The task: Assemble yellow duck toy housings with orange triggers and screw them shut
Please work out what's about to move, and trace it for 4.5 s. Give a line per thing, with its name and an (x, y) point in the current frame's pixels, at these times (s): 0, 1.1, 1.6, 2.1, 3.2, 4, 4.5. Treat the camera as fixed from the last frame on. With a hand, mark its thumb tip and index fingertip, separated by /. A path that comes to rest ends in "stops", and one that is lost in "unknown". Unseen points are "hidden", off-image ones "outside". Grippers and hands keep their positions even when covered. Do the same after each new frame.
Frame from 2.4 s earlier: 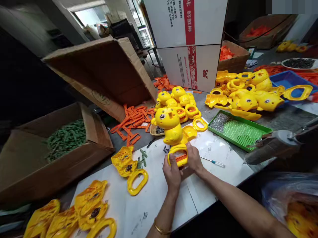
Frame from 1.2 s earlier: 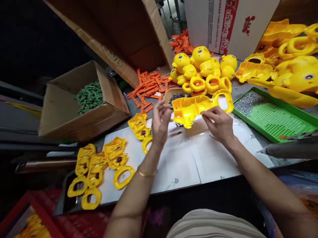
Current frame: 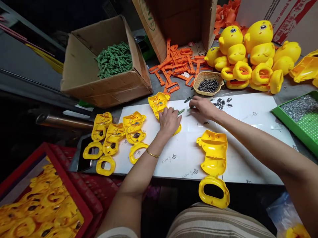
plain yellow duck housing half: (214, 162) (214, 162) (214, 162) (214, 162) (214, 162) (217, 170) (217, 171)
small green plastic lever: (180, 112) (212, 134) (211, 134) (214, 135) (214, 134) (205, 143) (205, 145)
small green plastic lever: (191, 108) (228, 135) (229, 134) (224, 138) hidden (219, 147) (219, 147)
left hand: (180, 116)/(179, 114) (212, 136)/(211, 134) (212, 137)/(211, 134) (212, 138)/(212, 133) (209, 131)/(209, 131) (210, 145)/(212, 143) (210, 147)/(211, 144)
right hand: (192, 109)/(189, 108) (225, 136)/(223, 134) (226, 135)/(224, 134) (224, 142)/(220, 133) (221, 140)/(222, 131) (221, 155)/(221, 139) (220, 156)/(219, 140)

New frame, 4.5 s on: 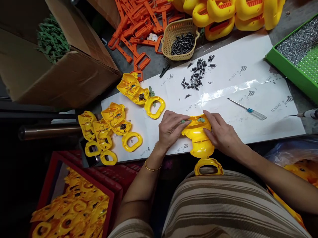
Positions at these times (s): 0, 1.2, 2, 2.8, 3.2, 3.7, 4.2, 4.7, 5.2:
small green plastic lever: (183, 122) (190, 113) (190, 113) (190, 113) (190, 114) (190, 116) (190, 116) (192, 121) (192, 121)
orange plastic trigger: hidden hidden (125, 54) (233, 153) (213, 145) (216, 145) (215, 148) (214, 150) (214, 147)
left hand: (190, 122)/(191, 119) (187, 124)/(182, 110) (136, 51)/(129, 50) (192, 122)/(185, 102) (191, 118)/(191, 111) (191, 119)/(191, 112) (191, 119)/(191, 114) (192, 123)/(193, 119) (201, 127)/(193, 121)
right hand: (204, 129)/(202, 112) (199, 121)/(199, 119) (213, 118)/(211, 101) (224, 143)/(223, 117) (209, 140)/(203, 122) (210, 138)/(204, 121) (209, 140)/(204, 124) stops

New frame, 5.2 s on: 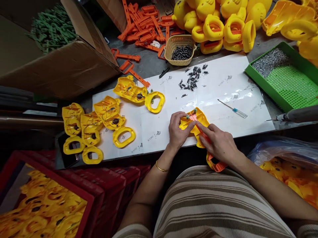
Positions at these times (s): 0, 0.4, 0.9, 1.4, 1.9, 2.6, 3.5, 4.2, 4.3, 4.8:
plain yellow duck housing half: (200, 136) (204, 134) (204, 132) (205, 130) (207, 129) (209, 130) (210, 128) (209, 132) (207, 130) (163, 127)
small green plastic lever: (187, 117) (193, 112) (193, 112) (193, 112) (193, 112) (193, 112) (194, 119) (194, 121) (185, 117) (142, 109)
small green plastic lever: (194, 112) (194, 112) (194, 112) (194, 112) (194, 112) (194, 112) (194, 112) (194, 112) (189, 109) (145, 102)
orange plastic trigger: (206, 139) (208, 136) (206, 133) (208, 132) (208, 132) (213, 132) (216, 131) (213, 136) (210, 132) (165, 132)
small black spring: hidden hidden hidden (195, 83) (201, 80) (205, 117) (198, 116) (197, 118) hidden hidden
left hand: (194, 121)/(187, 116) (197, 118)/(185, 103) (198, 118)/(196, 108) (197, 113)/(196, 104) (199, 114)/(197, 106) (200, 114)/(199, 106) (196, 120)/(195, 111) (196, 123)/(194, 112) (191, 119)/(187, 109) (166, 136)/(185, 126)
right hand: (201, 136)/(196, 123) (206, 138)/(205, 130) (206, 143)/(205, 143) (196, 83)/(194, 84) (201, 84)/(198, 82) (207, 119)/(205, 117) (201, 118)/(198, 116) (203, 119)/(201, 117) (209, 122)/(208, 113) (170, 134)/(170, 126)

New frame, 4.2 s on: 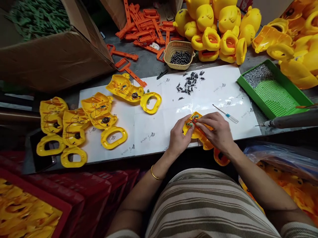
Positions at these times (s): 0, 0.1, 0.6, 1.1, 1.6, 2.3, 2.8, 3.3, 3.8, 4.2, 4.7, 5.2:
plain yellow duck housing half: (204, 135) (203, 133) (160, 128) (114, 139) (149, 130) (171, 131) (177, 124) (185, 115) (182, 119) (182, 120) (185, 119) (181, 118)
small green plastic lever: (190, 124) (182, 119) (139, 108) (84, 124) (122, 109) (155, 107) (164, 101) (166, 91) hidden hidden hidden hidden
small green plastic lever: (196, 117) (187, 112) (147, 102) (92, 115) (132, 101) (163, 103) (172, 98) (175, 85) hidden hidden hidden hidden
orange plastic trigger: (209, 139) (206, 135) (162, 134) (116, 142) (152, 135) (176, 135) (182, 127) (190, 116) (206, 132) stops
yellow duck housing half with wired speaker: (135, 95) (135, 95) (135, 95) (134, 96) (196, 121) (208, 134) (222, 124) (215, 107) (189, 109) (187, 111) (190, 110) (186, 113)
left hand: (192, 125)/(191, 115) (187, 121)/(184, 112) (163, 137)/(182, 129) (122, 148)/(133, 131) (155, 144)/(164, 125) (174, 142)/(183, 132) (179, 134)/(190, 131) (187, 126)/(199, 119) (186, 122)/(197, 116) (185, 121)/(196, 115) (192, 122)/(200, 115) (192, 125)/(198, 117)
right hand: (200, 122)/(197, 120) (206, 125)/(204, 117) (166, 136)/(166, 128) (153, 99)/(152, 95) (209, 145)/(210, 138) (221, 149)/(203, 153) (235, 142)/(211, 139) (209, 141)/(212, 120) (195, 137)/(206, 115) (192, 137)/(203, 116) stops

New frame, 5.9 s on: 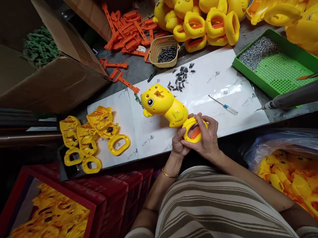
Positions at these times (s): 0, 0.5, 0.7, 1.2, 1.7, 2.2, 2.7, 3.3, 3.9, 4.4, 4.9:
plain yellow duck housing half: (171, 118) (170, 118) (177, 119) (195, 141) (196, 155) (199, 157) (196, 156) (196, 157) (198, 154) stops
orange plastic trigger: (195, 133) (193, 136) (197, 141) (207, 166) (206, 180) (209, 178) (205, 176) (206, 177) (210, 175) stops
yellow duck housing half with wired speaker: (176, 113) (174, 113) (181, 115) (199, 138) (200, 152) (203, 154) (200, 153) (200, 154) (202, 152) stops
small screwdriver with clear blue handle: (225, 106) (225, 106) (225, 106) (225, 106) (225, 106) (225, 106) (225, 106) (225, 106) (225, 106) (225, 106) (226, 113)
left hand: (187, 127)/(194, 117) (187, 127)/(191, 120) (194, 132)/(199, 127) (206, 159)/(203, 158) (198, 151)/(200, 134) (205, 153)/(204, 136) (190, 141)/(178, 119) (194, 137)/(190, 122) (195, 133)/(195, 124) (195, 136)/(195, 124) (193, 131)/(195, 123)
right hand: (184, 137)/(195, 115) (209, 124)/(202, 129) (203, 132)/(200, 139) (205, 153)/(201, 152) (203, 164)/(201, 163) (194, 135)/(196, 112) (194, 132)/(193, 120) (193, 134)/(194, 119) (195, 131)/(195, 119) (201, 126)/(194, 120) (221, 114)/(216, 112)

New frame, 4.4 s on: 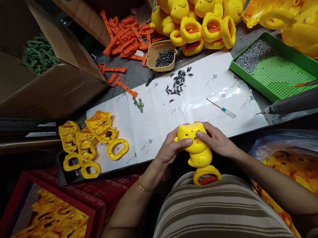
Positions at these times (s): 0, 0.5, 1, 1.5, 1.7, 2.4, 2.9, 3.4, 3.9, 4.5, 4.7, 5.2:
plain yellow duck housing half: (197, 158) (196, 157) (197, 158) (197, 159) (197, 159) (194, 159) (197, 158) (195, 158) (197, 163) (202, 166) (203, 164) (201, 160)
yellow duck housing half with wired speaker: (201, 155) (200, 154) (201, 155) (201, 157) (200, 156) (198, 156) (200, 155) (199, 155) (201, 161) (207, 164) (208, 162) (207, 158)
small screwdriver with clear blue handle: (224, 110) (223, 117) (221, 131) (224, 127) (209, 131) (222, 117) (223, 126) (220, 117) (218, 104) stops
left hand: (193, 141)/(193, 128) (191, 137)/(193, 127) (196, 135)/(194, 128) (197, 136)/(195, 130) (195, 136)/(194, 130) (191, 137)/(192, 129) (196, 134)/(193, 129) (189, 136)/(191, 130) (195, 150)/(193, 127) (201, 150)/(194, 128) (193, 145)/(187, 152) (213, 169)/(209, 151)
right hand: (198, 131)/(192, 125) (219, 118)/(214, 116) (223, 132)/(220, 134) (230, 130)/(226, 136) (221, 131)/(213, 135) (222, 121)/(215, 121) (222, 125)/(217, 131) (218, 117)/(210, 115) (197, 141)/(192, 127) (210, 132)/(203, 119) (213, 125)/(204, 117) (217, 126)/(202, 119)

